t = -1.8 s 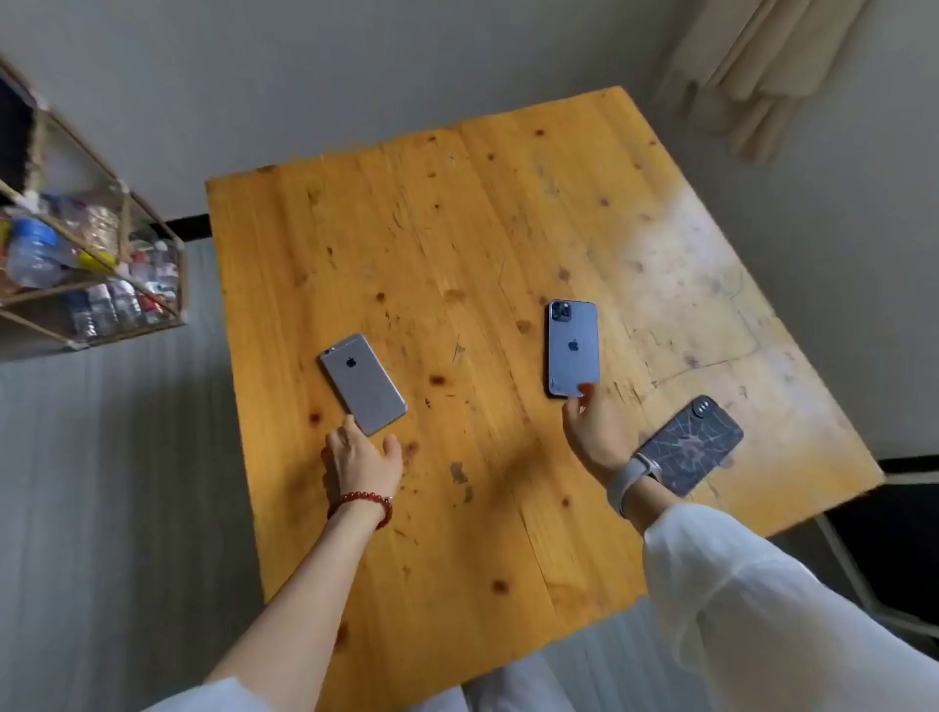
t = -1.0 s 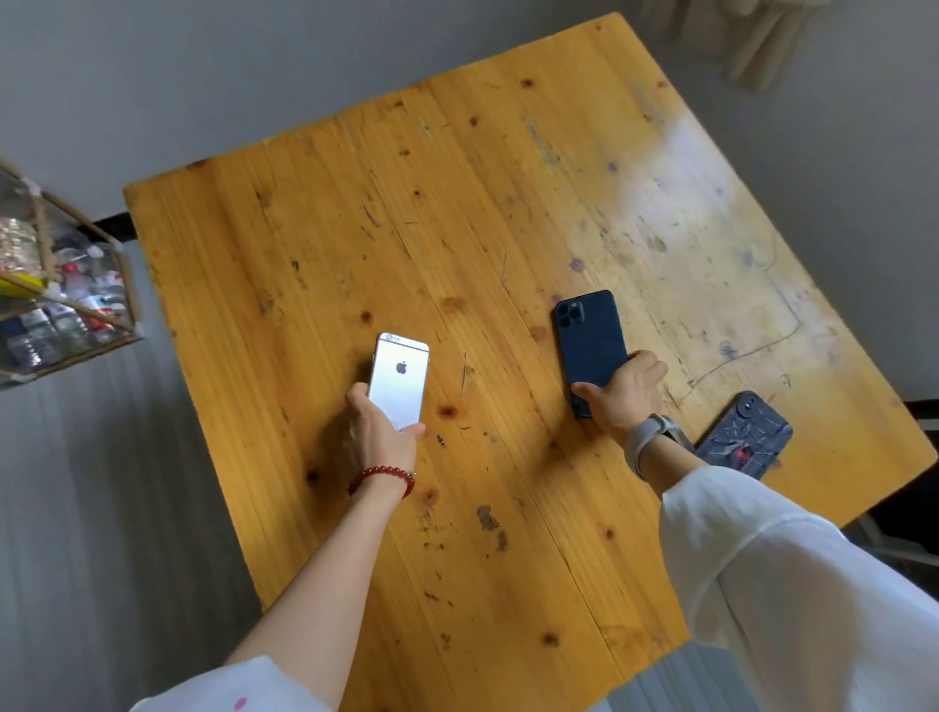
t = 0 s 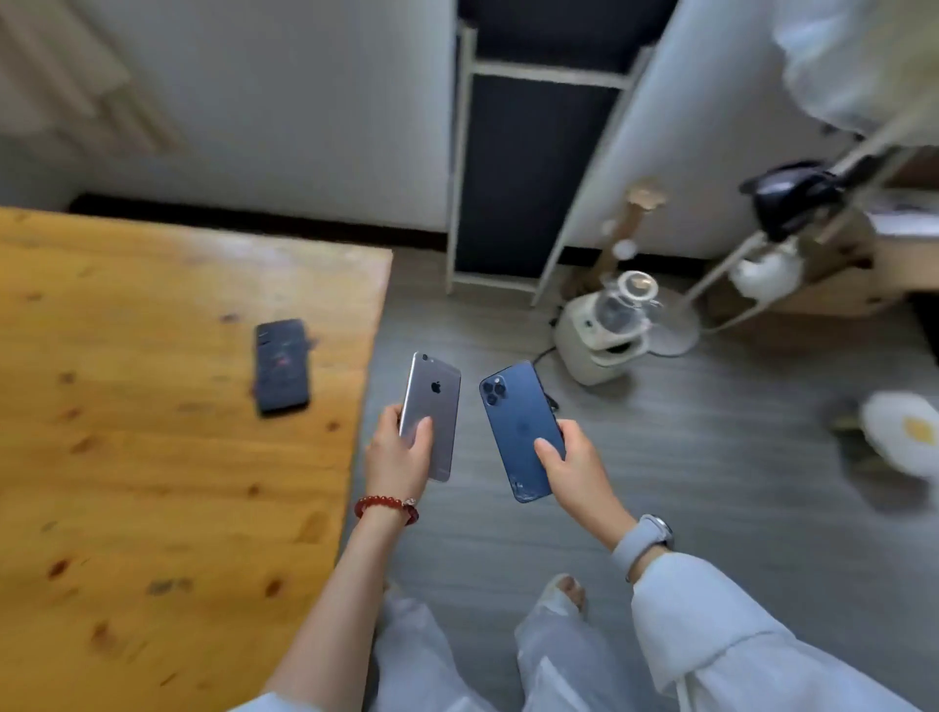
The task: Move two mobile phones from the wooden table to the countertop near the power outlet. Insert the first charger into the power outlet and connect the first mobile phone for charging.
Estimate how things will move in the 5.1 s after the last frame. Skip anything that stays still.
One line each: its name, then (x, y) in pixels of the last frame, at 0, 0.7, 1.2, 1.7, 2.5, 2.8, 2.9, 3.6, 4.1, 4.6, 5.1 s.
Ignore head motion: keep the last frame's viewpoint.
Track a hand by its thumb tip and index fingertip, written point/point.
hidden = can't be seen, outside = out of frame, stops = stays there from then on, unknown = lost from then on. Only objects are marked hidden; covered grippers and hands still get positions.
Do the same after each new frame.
silver iPhone: (431, 414) outside outside outside outside outside outside outside outside stops
blue iPhone: (522, 430) outside outside outside outside outside outside outside outside outside outside
left hand: (423, 418)/(414, 411) outside outside outside outside outside outside outside outside outside outside
right hand: (539, 436)/(537, 430) outside outside outside outside outside outside outside outside outside outside

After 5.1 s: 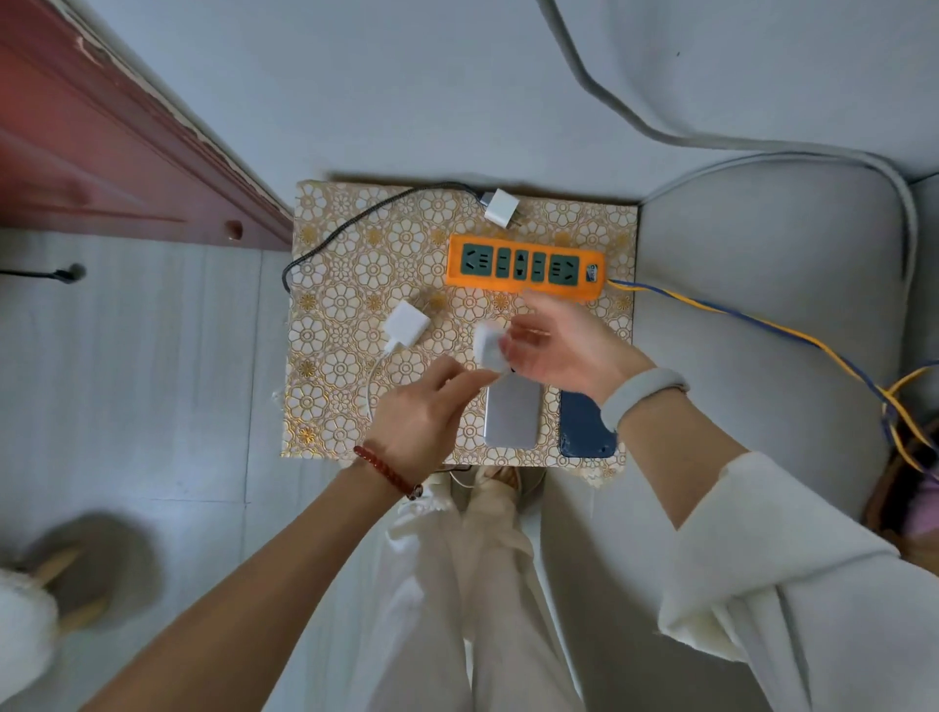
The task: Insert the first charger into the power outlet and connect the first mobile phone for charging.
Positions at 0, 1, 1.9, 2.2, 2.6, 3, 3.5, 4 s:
white charger with cable: (491, 346) (579, 263) (572, 257) (576, 257) (573, 255) (575, 255) (563, 263) (559, 265)
left hand: (466, 385)/(488, 373) (461, 339)/(467, 345) (463, 287)/(468, 291) (465, 283)/(472, 289) (469, 263)/(474, 268) (484, 263)/(490, 267) (449, 254)/(459, 260) (449, 317)/(455, 317)
right hand: (515, 293)/(504, 315) (573, 257)/(572, 250) (585, 254)/(575, 228) (596, 256)/(575, 230) (595, 254)/(578, 231) (600, 257)/(580, 231) (574, 259)/(566, 231) (569, 262)/(550, 237)

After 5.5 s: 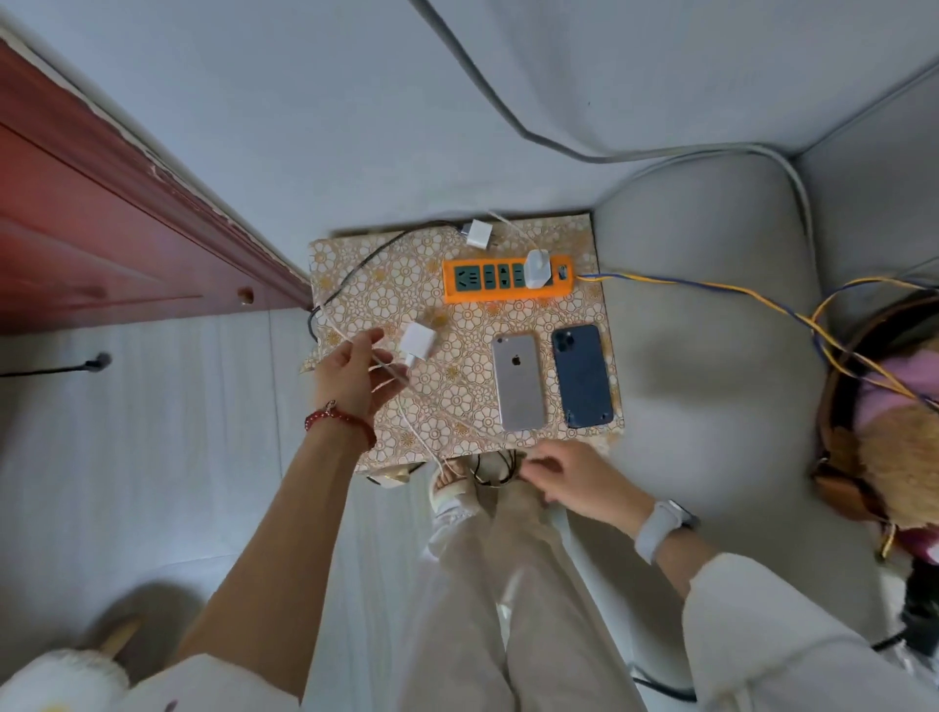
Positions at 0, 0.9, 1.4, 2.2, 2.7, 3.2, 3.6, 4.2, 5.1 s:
blue iPhone: (582, 376) (582, 376) (582, 376) (596, 376) (594, 380) (557, 370) (543, 369) (558, 372) (602, 372)
left hand: (368, 336)/(387, 336) (444, 461)/(423, 472) (576, 387)/(555, 370) (590, 395)/(553, 350) (578, 384)/(574, 377) (533, 375)/(540, 365) (520, 376)/(525, 365) (537, 379)/(530, 366) (583, 386)/(561, 370)
right hand: (521, 463)/(528, 482) (654, 374)/(633, 372) (640, 420)/(629, 430) (657, 436)/(652, 427) (656, 432)/(643, 419) (601, 419)/(587, 420) (595, 421)/(580, 430) (598, 432)/(596, 460) (662, 428)/(654, 392)

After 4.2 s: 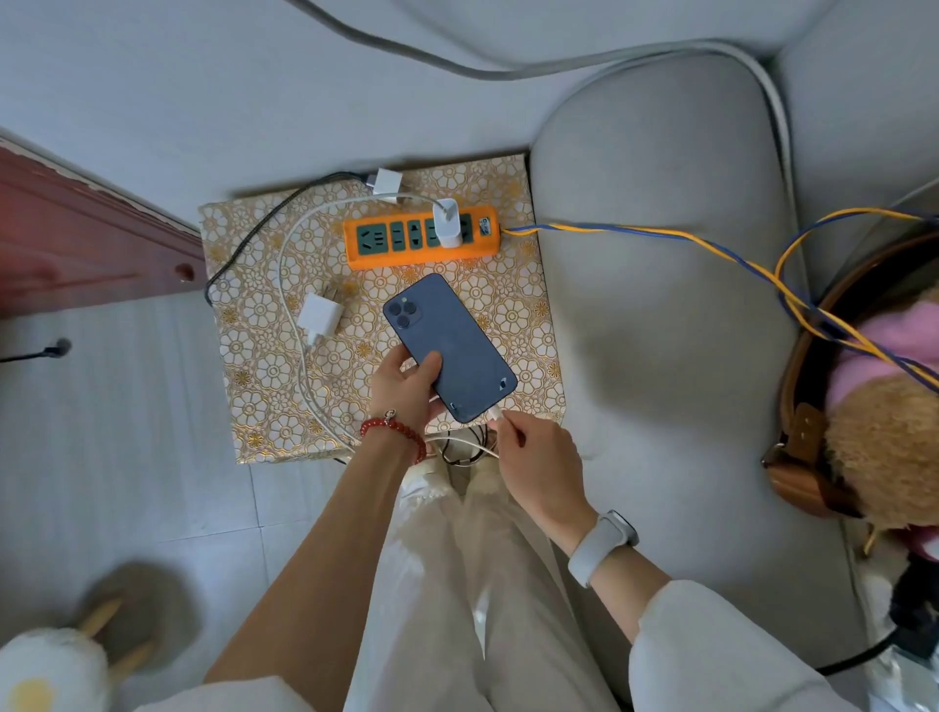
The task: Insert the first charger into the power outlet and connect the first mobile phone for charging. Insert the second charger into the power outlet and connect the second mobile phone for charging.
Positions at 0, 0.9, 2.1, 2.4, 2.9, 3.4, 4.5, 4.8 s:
blue iPhone: (449, 348) (523, 347) stops
white charger with cable: (320, 314) (320, 314) (320, 314) (320, 316) (334, 326) (364, 222) (378, 224) (378, 227)
left hand: (439, 356)/(434, 341) (512, 360)/(491, 342) (374, 421)/(393, 393) (322, 348)/(312, 352) (306, 320)/(302, 319) (258, 275)/(272, 284) (266, 221)/(286, 232) (284, 244)/(296, 253)
right hand: (507, 417)/(502, 450) (595, 408)/(588, 366) (404, 356)/(415, 352) (436, 344)/(422, 323) (338, 345)/(346, 315) (364, 239)/(356, 214) (386, 249)/(389, 209) (389, 253)/(391, 210)

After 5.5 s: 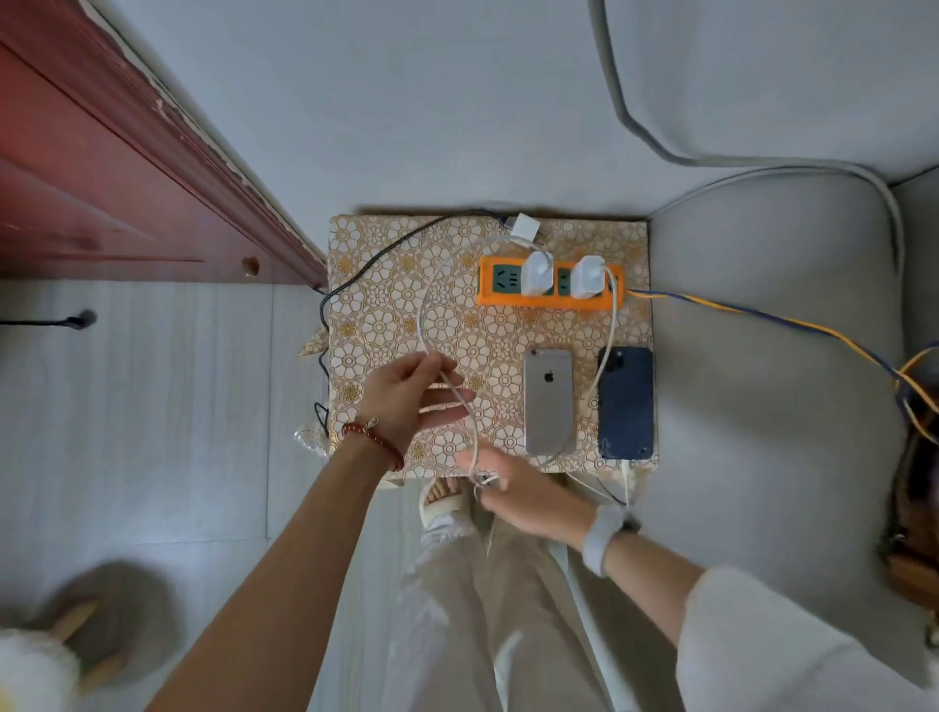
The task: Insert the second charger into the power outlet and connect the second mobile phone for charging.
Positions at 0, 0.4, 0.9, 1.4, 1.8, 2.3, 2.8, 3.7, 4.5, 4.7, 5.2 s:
white charger with cable: (537, 273) (546, 276) (545, 281) (544, 287) (540, 287) (545, 283) (567, 288) (560, 288) (546, 278) stops
left hand: (439, 356)/(455, 371) (517, 468)/(522, 412) (454, 408)/(473, 420) (524, 492)/(535, 472) (325, 429)/(352, 425) (313, 506)/(304, 484) (557, 470)/(568, 485) (523, 505)/(542, 496) (432, 553)/(449, 572) (420, 557)/(429, 554) (567, 463)/(572, 465)
right hand: (479, 490)/(453, 458) (565, 379)/(554, 383) (524, 507)/(507, 511) (554, 349)/(527, 360) (517, 542)/(518, 558) (673, 449)/(671, 443) (574, 589)/(566, 592) (637, 445)/(642, 464) (659, 425)/(633, 432) (651, 443)/(632, 427) (590, 530)/(570, 527)

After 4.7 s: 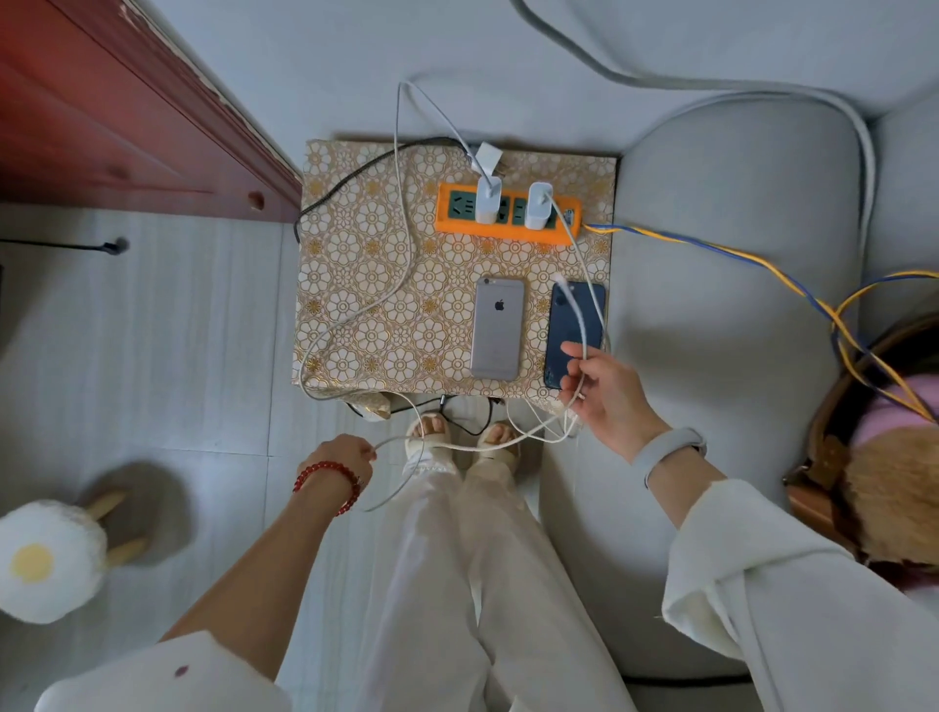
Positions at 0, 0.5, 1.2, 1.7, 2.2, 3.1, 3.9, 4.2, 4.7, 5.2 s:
silver iPhone: (497, 327) (497, 327) (497, 327) (499, 325) (511, 323) (512, 317) (529, 326) (531, 325) (531, 328) (509, 338)
left hand: (360, 454)/(372, 455) (487, 374)/(496, 378) (474, 345)/(463, 332) (491, 349)/(465, 343) (492, 340)/(493, 344) (496, 338)/(497, 335) (508, 349)/(496, 319) (516, 356)/(497, 316) (525, 361)/(499, 322) (310, 364)/(291, 336)
right hand: (574, 365)/(557, 348) (502, 436)/(487, 434) (539, 360)/(527, 375) (526, 364)/(523, 371) (531, 372)/(516, 380) (515, 376)/(506, 388) (543, 400)/(539, 359) (549, 406)/(543, 358) (556, 407)/(550, 362) (423, 363)/(415, 346)

